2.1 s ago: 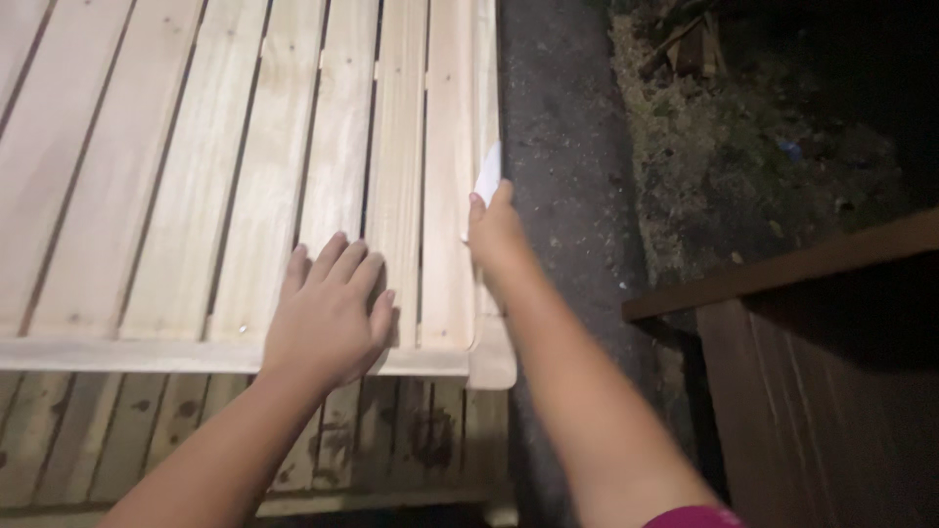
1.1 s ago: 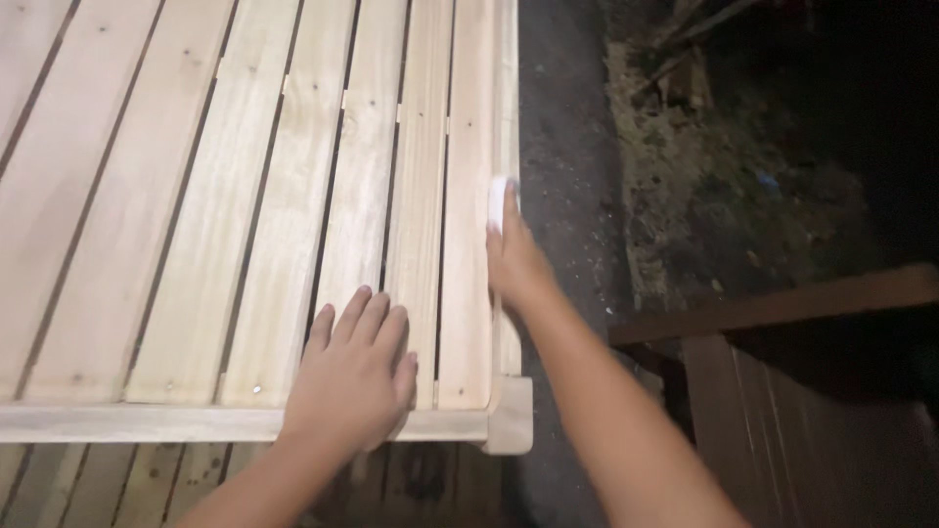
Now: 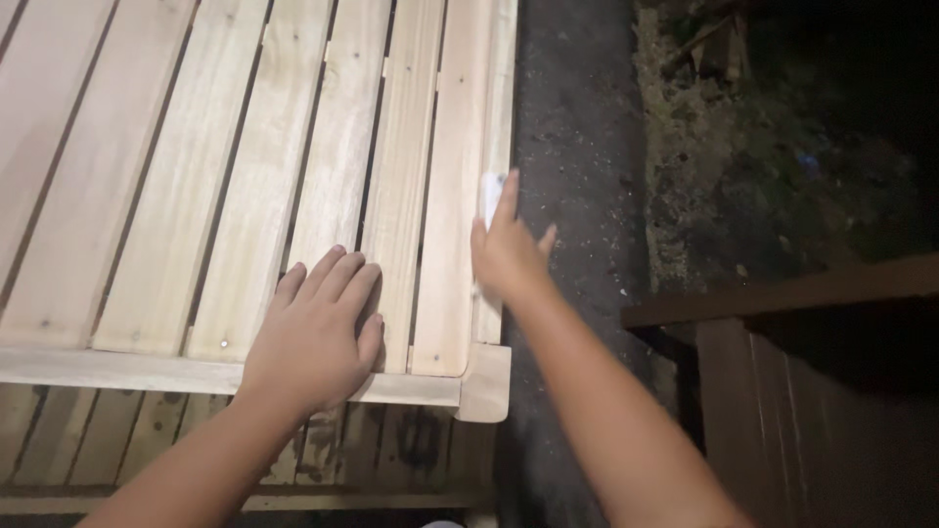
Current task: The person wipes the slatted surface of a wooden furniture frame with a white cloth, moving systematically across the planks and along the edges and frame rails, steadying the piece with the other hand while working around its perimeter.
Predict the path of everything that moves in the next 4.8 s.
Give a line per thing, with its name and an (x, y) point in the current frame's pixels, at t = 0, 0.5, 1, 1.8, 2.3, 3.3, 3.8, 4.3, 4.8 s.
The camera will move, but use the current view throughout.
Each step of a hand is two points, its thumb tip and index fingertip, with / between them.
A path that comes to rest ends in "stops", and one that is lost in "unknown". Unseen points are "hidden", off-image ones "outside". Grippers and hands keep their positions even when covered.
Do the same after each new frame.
white folded sandpaper sheet (wiping cloth): (491, 205) (483, 258) (486, 232) (493, 154) (486, 203) (491, 154) (496, 130) (495, 131) (493, 190)
right hand: (477, 226)/(522, 179) (465, 261)/(514, 200) (466, 250)/(508, 192) (475, 181)/(512, 128) (471, 243)/(511, 183) (472, 185)/(518, 134) (478, 155)/(519, 119) (473, 158)/(519, 118) (473, 214)/(516, 167)

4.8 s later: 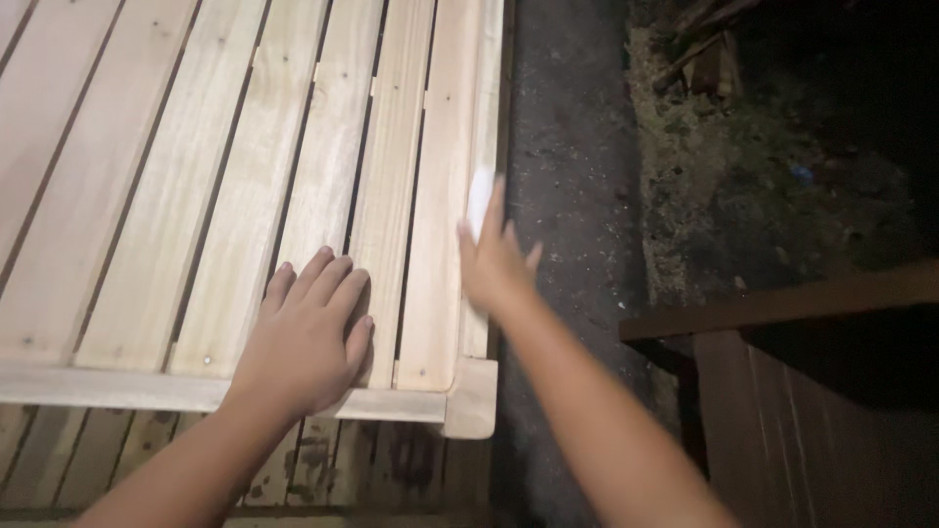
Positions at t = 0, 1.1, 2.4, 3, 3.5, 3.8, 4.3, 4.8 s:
white folded sandpaper sheet (wiping cloth): (481, 205) (475, 145) (453, 261) (217, 301) (311, 83) (278, 312) (330, 123) (349, 321)
left hand: (365, 319)/(357, 269) (362, 328)/(357, 274) (431, 352)/(439, 250) (244, 359)/(295, 316) (356, 124)/(351, 71) (291, 363)/(334, 314) (370, 164)/(383, 120) (361, 375)/(401, 340)
right hand: (461, 230)/(505, 183) (481, 130)/(496, 92) (448, 296)/(473, 249) (397, 246)/(420, 203) (382, 259)/(413, 210) (404, 252)/(412, 210) (408, 249)/(418, 211) (417, 249)/(425, 210)

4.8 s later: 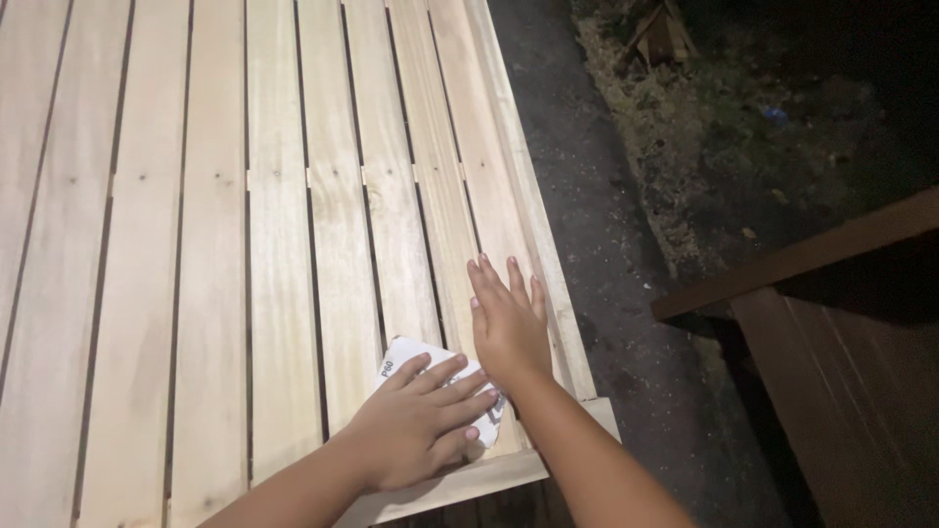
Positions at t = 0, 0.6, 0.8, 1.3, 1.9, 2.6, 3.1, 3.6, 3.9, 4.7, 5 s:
white folded sandpaper sheet (wiping cloth): (440, 387) (471, 398) (402, 416) (434, 401) (142, 448) (209, 199) (240, 245) (273, 417) (270, 206) (235, 180) (227, 395)
left hand: (469, 436)/(490, 391) (508, 464)/(529, 436) (414, 482)/(446, 453) (483, 456)/(499, 413) (143, 506)/(191, 458) (260, 201)/(266, 160) (281, 258)/(301, 217) (322, 433)/(352, 382) (311, 207)/(326, 170) (278, 182)/(284, 143) (275, 412)/(307, 362)
right hand: (476, 301)/(472, 263) (478, 299)/(473, 263) (475, 297)/(471, 260) (470, 290)/(468, 253) (436, 270)/(447, 235) (387, 288)/(409, 245) (384, 291)/(406, 248) (412, 291)/(408, 246) (413, 295)/(409, 248) (408, 294)/(409, 247) (405, 291)/(408, 244)

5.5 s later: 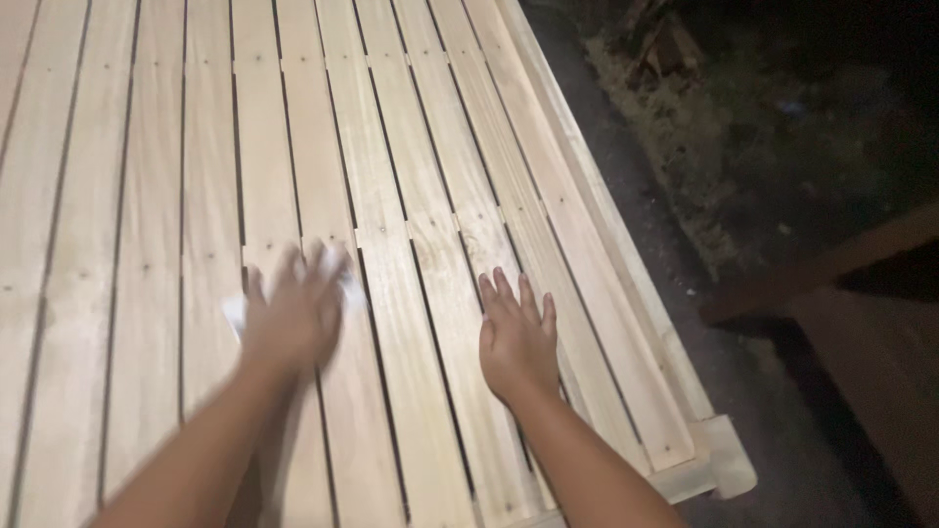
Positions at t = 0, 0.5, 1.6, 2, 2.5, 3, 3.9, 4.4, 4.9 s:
white folded sandpaper sheet (wiping cloth): (295, 305) (312, 299) (390, 396) (384, 316) (291, 265) (293, 459) (307, 293) (285, 385) (399, 275)
left hand: (336, 299)/(340, 258) (352, 304)/(363, 261) (413, 420)/(443, 383) (423, 330)/(433, 286) (335, 259)/(338, 217) (353, 475)/(365, 405) (355, 279)/(351, 234) (346, 369)/(349, 343) (456, 266)/(435, 226)
right hand: (489, 322)/(486, 277) (485, 326)/(483, 280) (489, 329)/(484, 283) (490, 328)/(485, 281) (491, 328)/(488, 283) (491, 326)/(486, 280) (491, 329)/(488, 283) (479, 325)/(475, 278) (518, 278)/(515, 240)

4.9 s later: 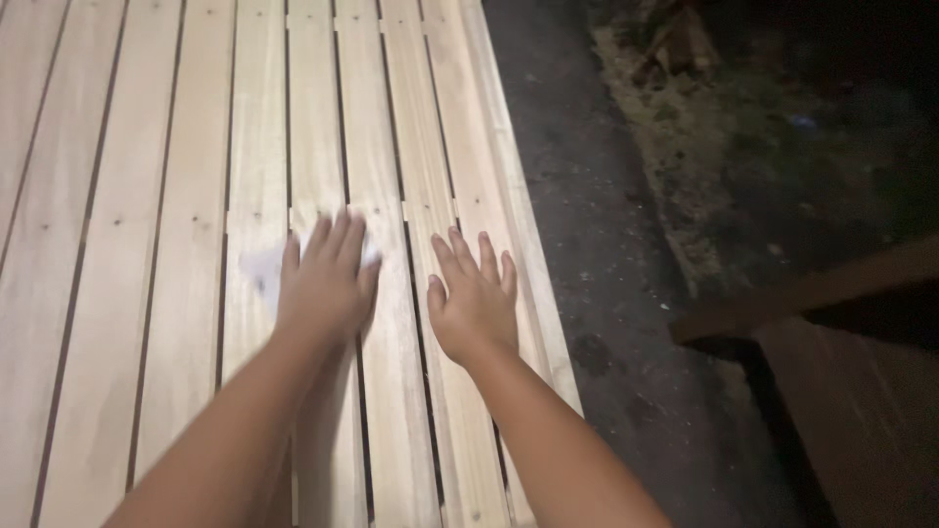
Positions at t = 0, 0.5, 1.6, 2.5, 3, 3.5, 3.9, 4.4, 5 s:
white folded sandpaper sheet (wiping cloth): (305, 264) (306, 317) (308, 304) (349, 215) (399, 380) (422, 206) (441, 289) (551, 386) (520, 376)
left hand: (371, 261)/(354, 214) (367, 320)/(359, 271) (376, 296)/(361, 252) (406, 216)/(406, 185) (449, 412)/(469, 360) (479, 232)/(483, 191) (491, 334)/(506, 288) (572, 458)/(610, 435) (540, 434)/(567, 406)
right hand: (435, 280)/(438, 238) (427, 284)/(431, 239) (430, 283)/(435, 240) (452, 285)/(452, 241) (524, 274)/(538, 232) (524, 285)/(535, 254) (523, 281)/(524, 267) (599, 308)/(552, 312) (589, 317)/(553, 316)

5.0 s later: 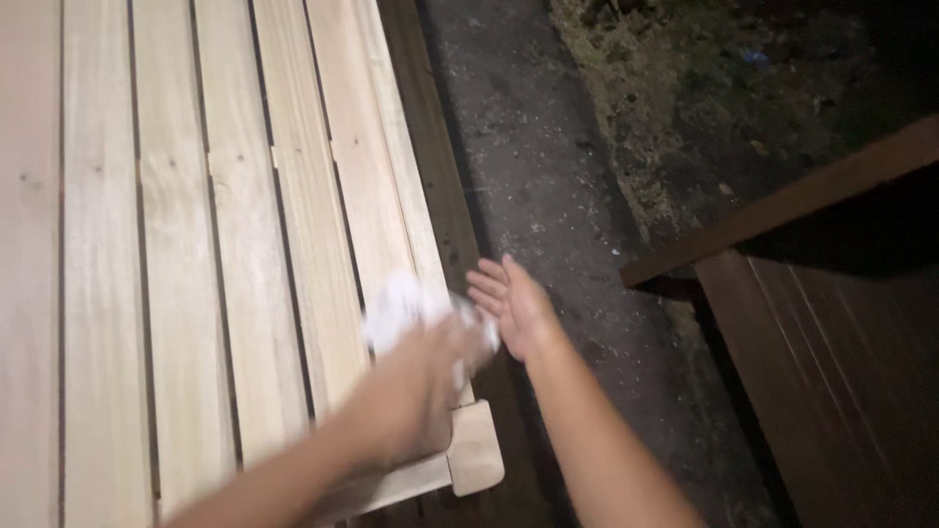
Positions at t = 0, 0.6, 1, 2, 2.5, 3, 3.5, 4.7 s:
white folded sandpaper sheet (wiping cloth): (425, 320) (424, 327) (389, 237) (271, 396) outside outside outside outside
left hand: (446, 374)/(475, 345) (446, 385)/(480, 353) (439, 261)/(451, 227) (289, 444)/(328, 427) outside outside outside outside/(14, 249)
right hand: (508, 258)/(478, 262) (506, 258)/(475, 262) (506, 247)/(476, 250) (373, 228)/(378, 197) (172, 281)/(188, 242) (54, 295)/(89, 233) (57, 308)/(89, 240) (75, 296)/(97, 241)

